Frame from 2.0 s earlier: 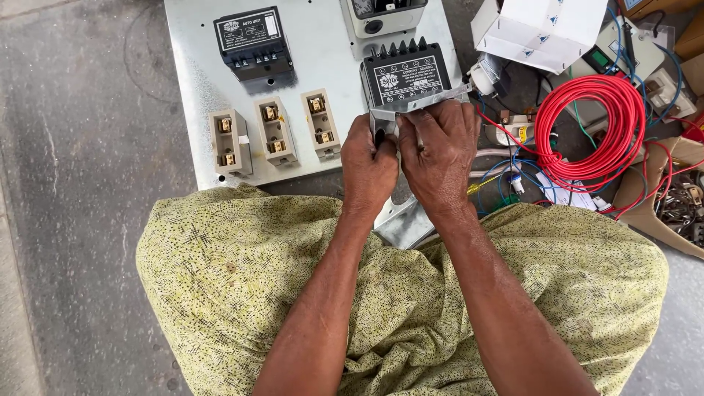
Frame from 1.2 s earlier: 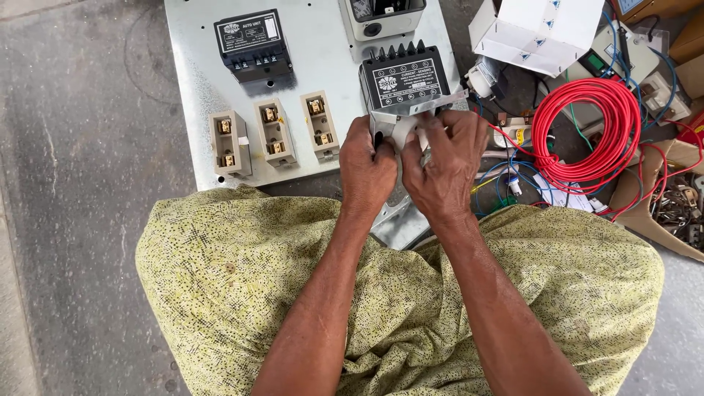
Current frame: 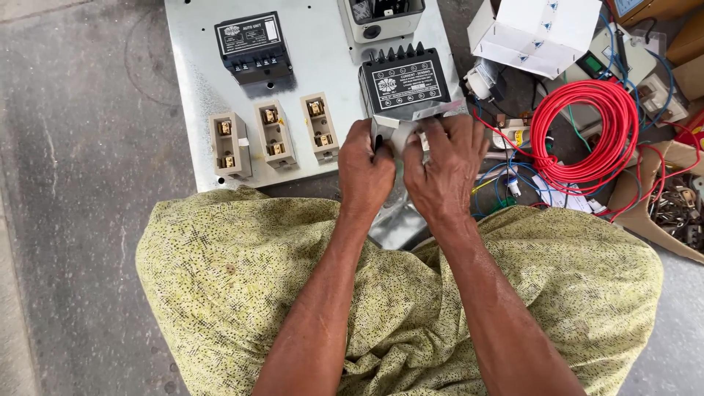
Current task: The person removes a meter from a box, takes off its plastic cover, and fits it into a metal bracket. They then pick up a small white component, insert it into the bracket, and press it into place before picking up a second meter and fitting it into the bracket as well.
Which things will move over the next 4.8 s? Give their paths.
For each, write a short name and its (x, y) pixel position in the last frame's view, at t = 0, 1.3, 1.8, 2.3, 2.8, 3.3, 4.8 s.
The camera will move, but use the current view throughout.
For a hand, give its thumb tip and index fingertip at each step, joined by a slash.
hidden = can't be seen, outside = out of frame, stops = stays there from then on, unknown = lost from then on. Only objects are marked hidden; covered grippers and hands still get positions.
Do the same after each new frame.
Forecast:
silver metal bracket with round white meter: (399, 165) (401, 168) (330, 121) (331, 123) (340, 128) (343, 123) (377, 135)
left hand: (385, 145)/(387, 130) (385, 145)/(387, 131) (303, 110)/(298, 101) (303, 111)/(296, 106) (309, 115)/(299, 105) (312, 116)/(300, 104) (350, 122)/(344, 110)
right hand: (414, 139)/(417, 121) (410, 127)/(419, 134) (415, 190)/(410, 181) (389, 194)/(396, 185) (390, 203)/(390, 194) (447, 163)/(448, 152) (432, 122)/(440, 111)

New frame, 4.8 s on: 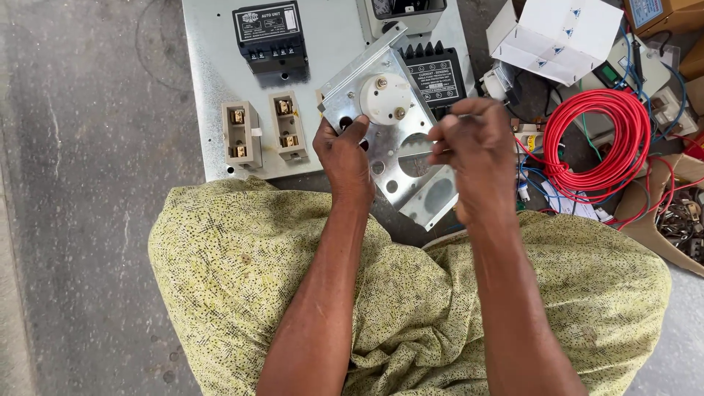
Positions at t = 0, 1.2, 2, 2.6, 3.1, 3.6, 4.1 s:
silver metal bracket with round white meter: (391, 134) (370, 120) (386, 131) (389, 130) (394, 133) (397, 131) (400, 125)
left hand: (364, 119)/(359, 107) (340, 116)/(330, 101) (362, 120)/(358, 113) (367, 120)/(365, 113) (370, 121)/(366, 111) (372, 121)/(369, 111) (381, 118)/(377, 103)
right hand: (449, 124)/(457, 113) (434, 196)/(442, 204) (382, 140)/(377, 138) (385, 137)/(382, 135) (378, 144)/(384, 143) (384, 139)/(388, 133) (443, 146)/(436, 145)

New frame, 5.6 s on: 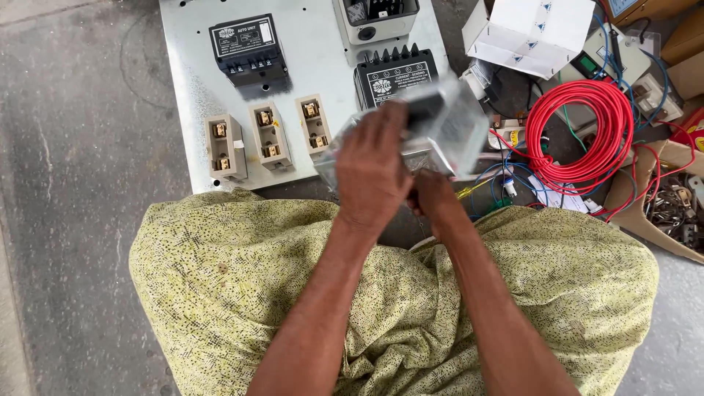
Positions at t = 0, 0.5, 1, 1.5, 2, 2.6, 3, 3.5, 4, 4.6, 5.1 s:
silver metal bracket with round white meter: (405, 137) (335, 121) (337, 122) (341, 134) (345, 134) (349, 128) (354, 129) (353, 132) (350, 137) (351, 137) (354, 143)
left hand: (394, 132)/(397, 103) (313, 119)/(305, 105) (312, 117)/(306, 111) (322, 129)/(314, 113) (326, 128)/(322, 119) (333, 124)/(327, 105) (336, 123)/(330, 105) (334, 125)/(331, 112) (333, 126)/(330, 115) stops
right hand: (413, 173)/(406, 190) (421, 175)/(411, 181) (414, 201)/(415, 197) (384, 248)/(382, 244) (416, 210)/(408, 207) (411, 259)/(399, 259) (392, 241)/(409, 238) (423, 208)/(443, 209) (420, 199)/(438, 203) (431, 187)/(438, 187) (415, 200)/(421, 190)

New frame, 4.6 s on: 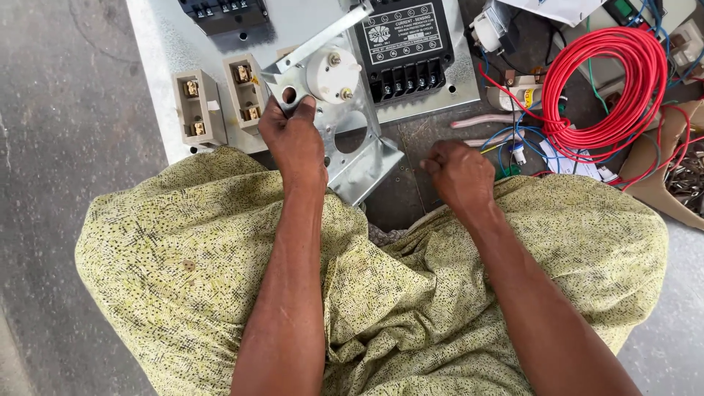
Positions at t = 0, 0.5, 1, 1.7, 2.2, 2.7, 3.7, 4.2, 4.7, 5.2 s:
silver metal bracket with round white meter: (333, 112) (337, 118) (341, 122) (382, 141) (387, 141) (388, 143) (367, 125) (313, 104) (354, 118) (377, 123)
left hand: (311, 99)/(308, 88) (314, 102)/(312, 91) (318, 108)/(316, 103) (363, 120)/(361, 111) (371, 124)/(358, 103) (372, 128)/(363, 104) (337, 104)/(336, 100) (273, 86)/(263, 79) (322, 99)/(317, 88) (357, 109)/(349, 87)
right hand: (423, 164)/(431, 163) (406, 177)/(413, 166) (409, 184)/(405, 159) (420, 89)/(419, 78) (421, 85)/(424, 80) (423, 88)/(430, 82) (464, 95)/(458, 94) (399, 173)/(397, 165) (446, 96)/(447, 87) (402, 54)/(406, 60)

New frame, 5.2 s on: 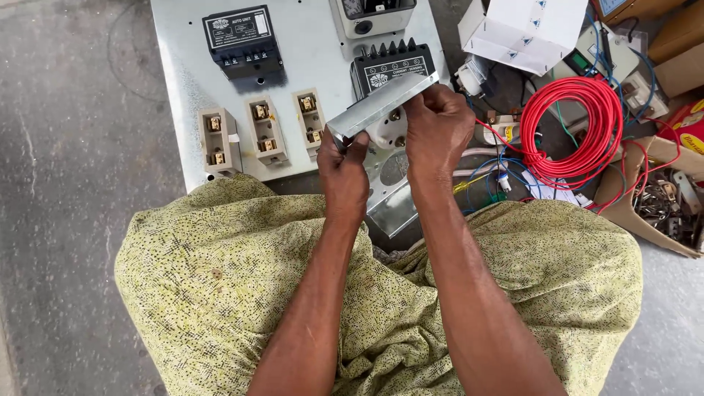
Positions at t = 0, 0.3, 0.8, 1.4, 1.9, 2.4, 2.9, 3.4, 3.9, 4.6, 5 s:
silver metal bracket with round white meter: (385, 148) (388, 147) (387, 148) (388, 147) (389, 149) (391, 151) (393, 152) (394, 152) (393, 152) (395, 151) (466, 129)
left hand: (366, 136)/(359, 116) (368, 136)/(356, 118) (370, 135)/(357, 116) (368, 136)/(357, 119) (367, 137)/(361, 121) (371, 135)/(364, 120) (373, 135)/(368, 121) (374, 136)/(370, 119) (376, 136)/(369, 121) (376, 139)/(367, 122) (406, 194)/(402, 122)
right hand: (408, 89)/(412, 94) (411, 89)/(414, 94) (405, 90)/(410, 95) (407, 90)/(411, 96) (419, 102)/(415, 94) (419, 96)/(416, 107) (416, 95)/(416, 105) (423, 90)/(424, 106) (418, 92)/(424, 102) (420, 97)/(422, 105) (422, 95)/(431, 89)

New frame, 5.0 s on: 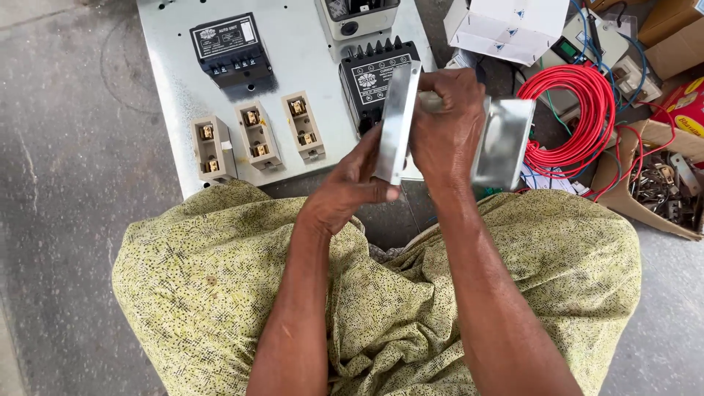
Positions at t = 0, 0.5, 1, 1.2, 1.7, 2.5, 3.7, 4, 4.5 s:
silver metal bracket with round white meter: (451, 126) (465, 116) (468, 108) (469, 109) (472, 110) stops
left hand: (394, 193)/(389, 122) (379, 161)/(389, 135) (384, 167)/(389, 135) (388, 168)/(392, 134) (391, 171)/(394, 135) (393, 175)/(395, 135) (399, 177)/(400, 139) stops
right hand: (406, 95)/(415, 89) (390, 154)/(390, 135) (393, 155)/(396, 137) (395, 154)/(394, 140) (396, 155)/(397, 141) (400, 157)/(404, 139) (407, 165)/(403, 147) (402, 156)/(408, 147) (405, 164)/(407, 145)

